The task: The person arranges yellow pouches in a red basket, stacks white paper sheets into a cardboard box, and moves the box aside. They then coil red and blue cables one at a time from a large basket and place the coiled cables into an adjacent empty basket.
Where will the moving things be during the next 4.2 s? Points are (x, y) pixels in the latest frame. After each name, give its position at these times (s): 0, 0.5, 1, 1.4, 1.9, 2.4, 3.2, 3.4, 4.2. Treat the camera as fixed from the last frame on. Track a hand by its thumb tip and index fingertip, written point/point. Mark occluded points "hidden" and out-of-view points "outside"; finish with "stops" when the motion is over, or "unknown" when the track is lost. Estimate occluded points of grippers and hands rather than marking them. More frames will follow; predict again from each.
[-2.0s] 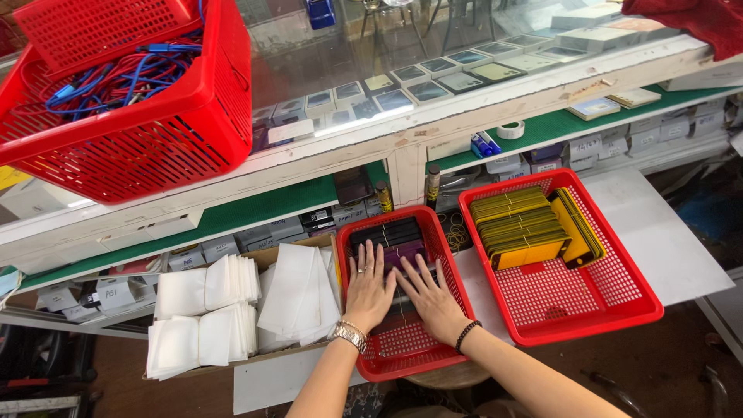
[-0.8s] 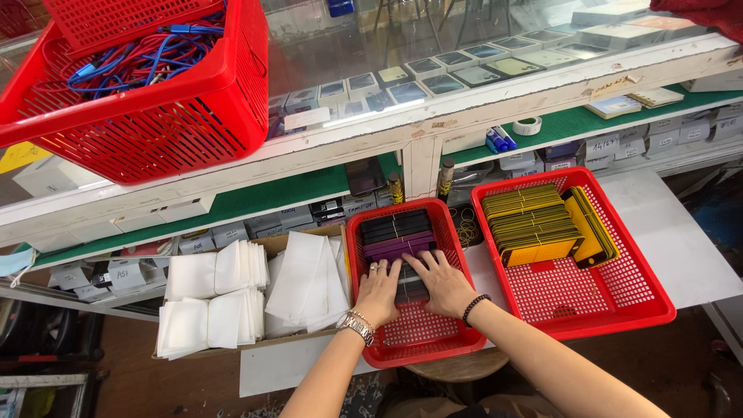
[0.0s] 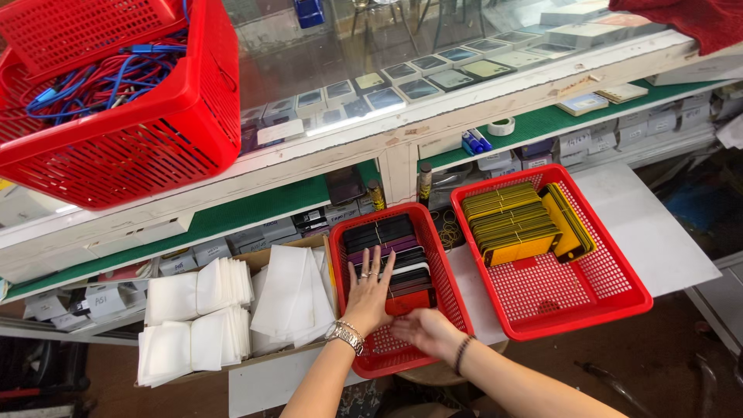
bundle of yellow pouches: (521, 246) (521, 246) (521, 246) (521, 258) (495, 250) (397, 310) (403, 307) stops
bundle of yellow pouches: (517, 233) (517, 233) (517, 233) (517, 233) (517, 233) (517, 233) (517, 233) (518, 234) (432, 295)
left hand: (388, 323)/(391, 253) (397, 318)/(383, 252) (490, 275)/(490, 237) (489, 278)/(492, 263) (440, 261)/(449, 250) (379, 315)/(391, 282) (484, 247)/(488, 215) (484, 254)/(487, 240) (387, 300)/(398, 278)
right hand: (410, 315)/(401, 317) (405, 287)/(408, 290) (530, 264)/(518, 228) (528, 268)/(516, 252) (498, 263)/(492, 236) (415, 304)/(398, 287) (527, 252)/(516, 221) (524, 248)/(516, 228) (450, 298)/(442, 274)

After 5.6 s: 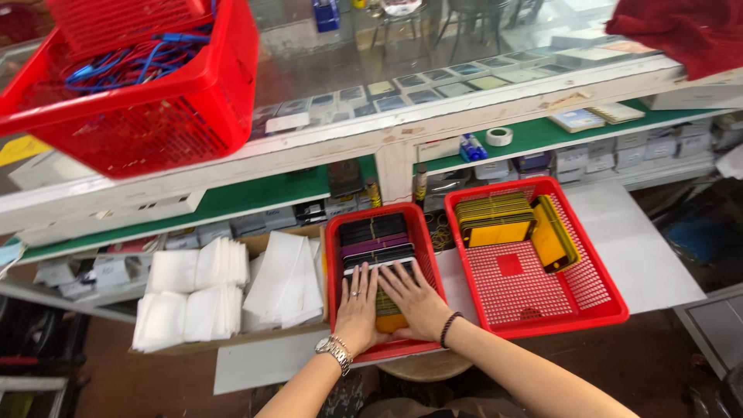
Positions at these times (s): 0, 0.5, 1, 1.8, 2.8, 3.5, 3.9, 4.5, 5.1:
bundle of yellow pouches: (390, 316) (380, 300) stops
bundle of yellow pouches: (499, 230) (499, 230) (502, 224) (383, 327) (383, 309) stops
bundle of yellow pouches: (496, 217) (496, 217) (496, 217) (496, 217) (496, 217) (478, 237) (387, 326) (386, 338) (400, 321)
left hand: (394, 341)/(374, 266) (474, 253)/(479, 215) (479, 238)/(480, 236) (365, 339)/(371, 314) (469, 259)/(475, 225) (445, 248)/(445, 239) (366, 330)/(369, 315) (390, 340)/(381, 298) (477, 243)/(478, 215)
right hand: (391, 337)/(381, 276) (512, 247)/(510, 217) (518, 247)/(516, 237) (415, 336)/(403, 316) (513, 248)/(508, 221) (499, 245)/(502, 230) (411, 329)/(408, 312) (397, 366)/(387, 309) (498, 240)/(492, 210)

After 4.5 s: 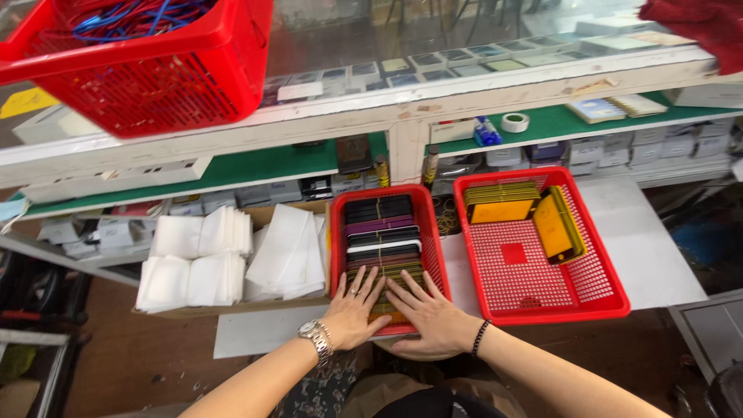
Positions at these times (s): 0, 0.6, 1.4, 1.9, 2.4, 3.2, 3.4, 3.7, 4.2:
bundle of yellow pouches: (387, 316) (406, 300) stops
bundle of yellow pouches: (502, 207) (502, 207) (495, 200) (388, 229) (386, 218) (377, 207) stops
bundle of yellow pouches: (500, 192) (500, 192) (500, 192) (500, 192) (500, 192) (500, 192) (487, 202) (487, 206) (456, 203)
left hand: (389, 319)/(382, 278) (482, 230)/(485, 202) (470, 225)/(474, 205) (376, 245)/(371, 217) (377, 221)/(353, 214) (428, 221)/(416, 196) (476, 238)/(475, 225) (477, 242)/(475, 230) (428, 222)/(420, 212)
right hand: (394, 344)/(388, 289) (503, 229)/(500, 198) (513, 218)/(511, 196) (401, 241)/(407, 207) (407, 216)/(422, 195) (493, 199)/(495, 187) (498, 209)/(493, 192) (494, 215)/(487, 205) (464, 200)/(469, 183)

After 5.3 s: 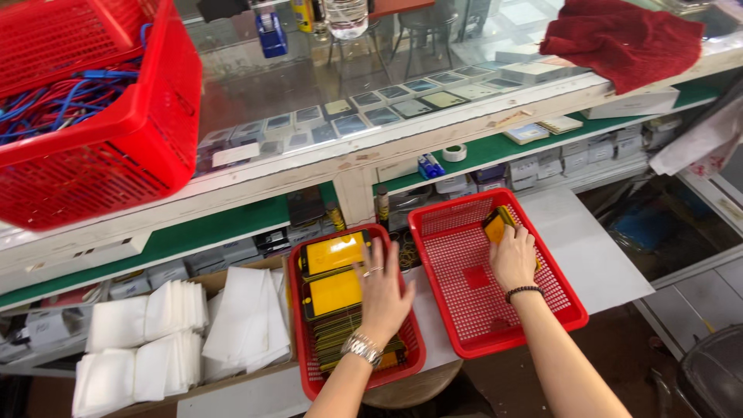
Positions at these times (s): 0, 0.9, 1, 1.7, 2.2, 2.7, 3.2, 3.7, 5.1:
bundle of yellow pouches with black ends: (504, 230) (459, 248) (434, 254) (356, 307) (359, 329) (355, 335) stops
left hand: (412, 284)/(391, 243) (428, 260)/(421, 254) (407, 268)/(408, 261) (328, 304)/(313, 292) (358, 358)/(340, 306) (344, 304)/(316, 281) (298, 320)/(294, 321) (304, 310)/(302, 299) (294, 285)/(278, 274)
right hand: (492, 242)/(507, 226) (469, 249)/(464, 236) (448, 252)/(449, 232) (388, 290)/(390, 274) (389, 352)/(380, 292) (371, 291)/(384, 257) (403, 278)/(412, 263) (405, 274)/(411, 262) (384, 278)/(397, 245)

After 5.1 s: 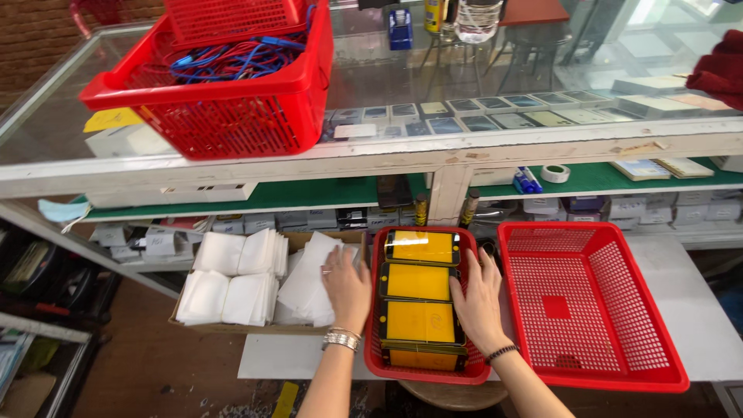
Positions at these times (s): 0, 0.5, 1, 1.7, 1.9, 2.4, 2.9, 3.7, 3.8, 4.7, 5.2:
loose stack of white paper sheets: (312, 276) (335, 279) (339, 278) (421, 249) (410, 265) (409, 252) (433, 250) (438, 260) (438, 261) (456, 257) (450, 272)
left hand: (362, 263)/(349, 249) (334, 268)/(306, 267) (344, 273)/(327, 275) (364, 241)/(364, 239) (375, 248)/(365, 239) (351, 245)/(337, 234) (346, 279)/(306, 272) (405, 251)/(413, 245) (412, 256)/(420, 259) (391, 247)/(396, 251) (401, 226)/(406, 237)
right hand: (451, 280)/(471, 251) (353, 275)/(358, 270) (360, 290)/(363, 282) (424, 262)/(432, 228) (420, 299)/(421, 238) (429, 273)/(433, 252) (428, 248)/(437, 227) (453, 255)/(435, 254) (449, 258)/(437, 256) (467, 254)/(456, 249) (457, 266)/(453, 256)

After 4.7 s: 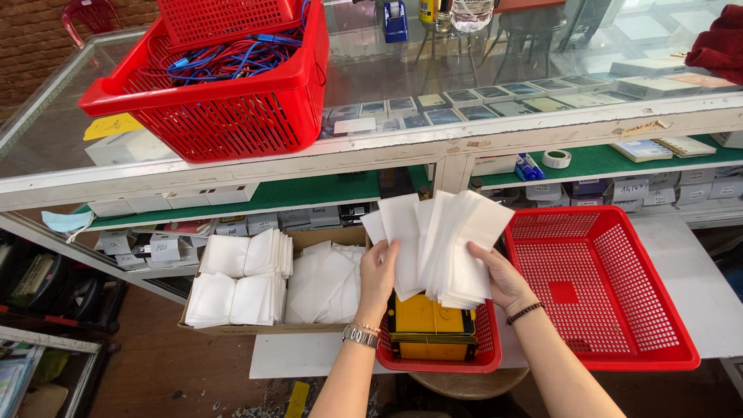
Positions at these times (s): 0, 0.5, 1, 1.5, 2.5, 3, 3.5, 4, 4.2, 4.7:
loose stack of white paper sheets: (462, 248) (456, 264) (437, 259) (443, 257) (438, 262) (467, 248) (439, 247) (425, 254) (424, 259) (428, 250)
left hand: (396, 242)/(401, 246) (405, 220)/(410, 231) (384, 250)/(355, 233) (352, 293)/(309, 264) (384, 249)/(385, 250) (372, 249)/(372, 249) (408, 245)/(400, 224) (375, 250)/(401, 231) (374, 248)/(396, 233) (393, 234)/(410, 226)
right hand: (473, 245)/(461, 241) (463, 257)/(458, 247) (434, 253)/(435, 242) (437, 262)/(447, 234) (440, 259)/(441, 242) (487, 245)/(477, 241) (444, 258)/(448, 229) (423, 288)/(454, 226) (426, 290)/(442, 233) (428, 256)/(435, 230)

